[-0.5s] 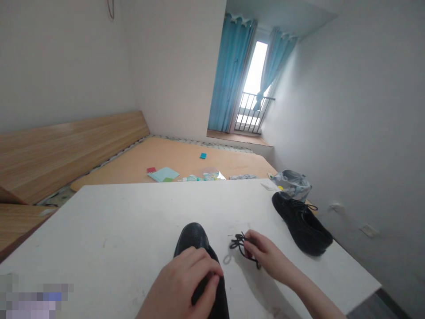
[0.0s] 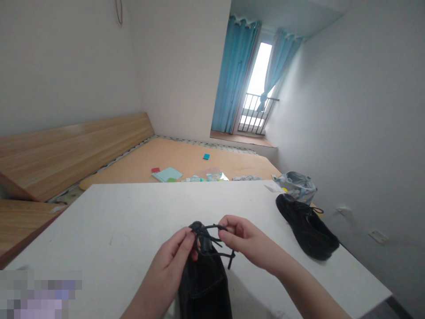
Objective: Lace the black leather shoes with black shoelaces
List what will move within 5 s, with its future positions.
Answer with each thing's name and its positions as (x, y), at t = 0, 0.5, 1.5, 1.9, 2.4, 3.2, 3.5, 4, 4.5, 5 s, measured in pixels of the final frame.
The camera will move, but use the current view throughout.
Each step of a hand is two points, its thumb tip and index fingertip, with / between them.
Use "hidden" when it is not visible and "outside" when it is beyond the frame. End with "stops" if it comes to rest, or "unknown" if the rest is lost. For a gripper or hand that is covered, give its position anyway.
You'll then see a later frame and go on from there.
black shoelace: (211, 237) (207, 208) (203, 224) (201, 224) (200, 224) (208, 225) (196, 226) (187, 231) (184, 229) (183, 229)
left hand: (198, 231)/(200, 248) (159, 211)/(167, 216) (210, 256)/(214, 261) (205, 266)/(212, 257) (207, 256)/(213, 255) (183, 229)/(194, 237) (178, 231)/(187, 236) (189, 241)/(183, 259) (177, 258)/(177, 270) (183, 258)/(180, 270)
right hand: (216, 231)/(222, 237) (271, 204)/(268, 208) (231, 249)/(228, 251) (226, 255)/(222, 259) (219, 255)/(218, 259) (214, 225)/(210, 222) (198, 232)/(194, 242) (189, 249)/(192, 248) (194, 263)/(193, 258) (199, 258)/(189, 259)

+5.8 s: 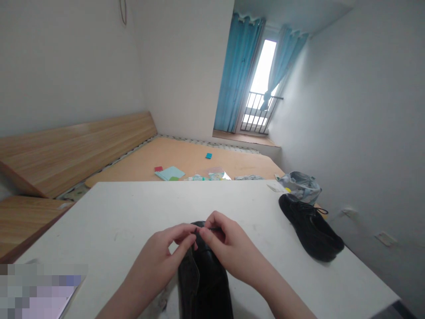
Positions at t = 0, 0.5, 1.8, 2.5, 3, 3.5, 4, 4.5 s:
black leather shoe: (205, 276) (205, 276) (205, 276) (205, 276) (202, 277) (202, 289) (197, 281) (191, 274)
black shoelace: (197, 229) (199, 230) (203, 223) (210, 230) (218, 250) (234, 296) (216, 224) (212, 236)
left hand: (195, 237)/(199, 240) (196, 236)/(200, 232) (178, 242)/(176, 244) (181, 224)/(182, 226) (192, 281)/(212, 240) (207, 267)/(206, 247) (212, 255)/(215, 254) (172, 215)/(166, 239)
right hand: (204, 228)/(208, 236) (201, 222)/(203, 238) (216, 228)/(213, 247) (243, 278)/(239, 286) unknown

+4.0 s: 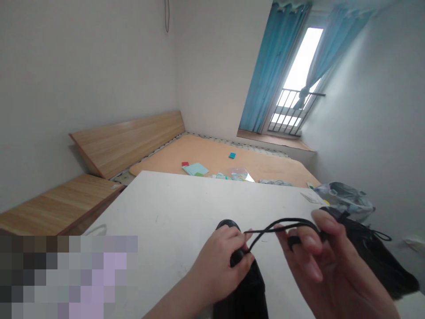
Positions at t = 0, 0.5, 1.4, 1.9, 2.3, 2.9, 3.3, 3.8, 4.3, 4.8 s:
black leather shoe: (240, 276) (242, 269) (241, 273) (241, 272) (242, 268) (242, 268) (239, 268) stops
black shoelace: (276, 226) (255, 236) (240, 250) (242, 252) (247, 245) (254, 255) (228, 249) (229, 247) (228, 250) (231, 249)
left hand: (253, 255)/(255, 256) (220, 209)/(214, 230) (244, 259)/(250, 258) (248, 260)/(251, 262) (249, 240)/(244, 249) unknown
right hand: (332, 225)/(323, 232) (304, 191)/(302, 198) (264, 261)/(261, 269) (259, 259)/(259, 267) (258, 256)/(249, 251) (335, 244)/(326, 258) (239, 271)/(237, 263) (245, 273)/(234, 259) (246, 274)/(234, 259) (248, 266)/(231, 264)

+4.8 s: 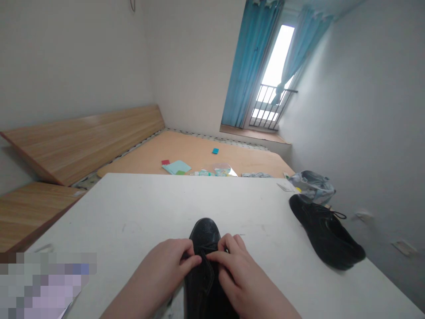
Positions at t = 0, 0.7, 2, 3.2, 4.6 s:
black leather shoe: (208, 274) (210, 278) (210, 278) (212, 283) (213, 280)
black shoelace: (203, 252) (214, 252) (215, 249) (236, 267) (214, 254)
left hand: (199, 257)/(193, 266) (212, 249)/(216, 253) (211, 250)/(217, 258) (220, 274)/(218, 244) (189, 223)/(181, 240)
right hand: (219, 268)/(201, 269) (220, 250)/(215, 262) (211, 250)/(216, 253) (238, 266)/(256, 297) (252, 229)/(248, 232)

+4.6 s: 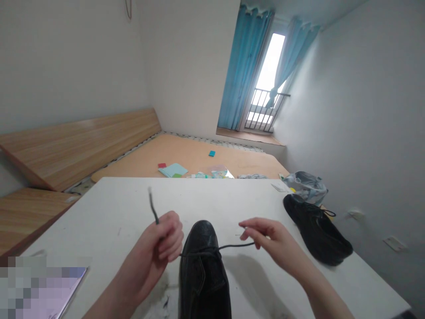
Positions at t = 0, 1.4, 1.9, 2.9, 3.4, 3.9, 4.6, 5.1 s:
black shoelace: (207, 252) (208, 255) (199, 264) (211, 245) (204, 240) (204, 241) (215, 247) (201, 255)
left hand: (183, 222)/(175, 239) (202, 236)/(199, 252) (184, 283)/(180, 290) (198, 243)/(202, 258) (201, 240)/(202, 243) (203, 242)/(205, 248) (214, 275)/(219, 251) (212, 276)/(218, 259)
right hand: (244, 227)/(241, 230) (222, 255)/(222, 271) (210, 266)/(211, 273) (218, 247)/(217, 256) (208, 239)/(207, 255) (204, 249)/(200, 259) (223, 251)/(217, 259) (206, 256)/(205, 282)

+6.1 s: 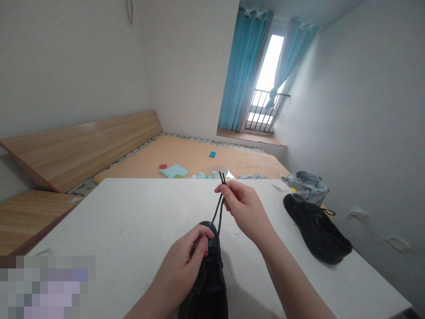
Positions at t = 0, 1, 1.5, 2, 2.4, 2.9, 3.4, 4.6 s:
black shoelace: (218, 217) (203, 246) (208, 243) (208, 235) (211, 236) (209, 257) stops
left hand: (208, 237)/(212, 242) (193, 228)/(198, 231) (191, 227)/(192, 226) (204, 231)/(202, 247) (205, 236)/(207, 257) (184, 247)/(175, 262) (198, 264)/(196, 276) (211, 269)/(216, 269)
right hand: (220, 186)/(215, 195) (209, 262)/(208, 271) (226, 241)/(224, 246) (209, 242)/(213, 241) (215, 237)/(210, 244) (240, 236)/(234, 231) (226, 260)/(227, 266) (209, 270)/(213, 283)

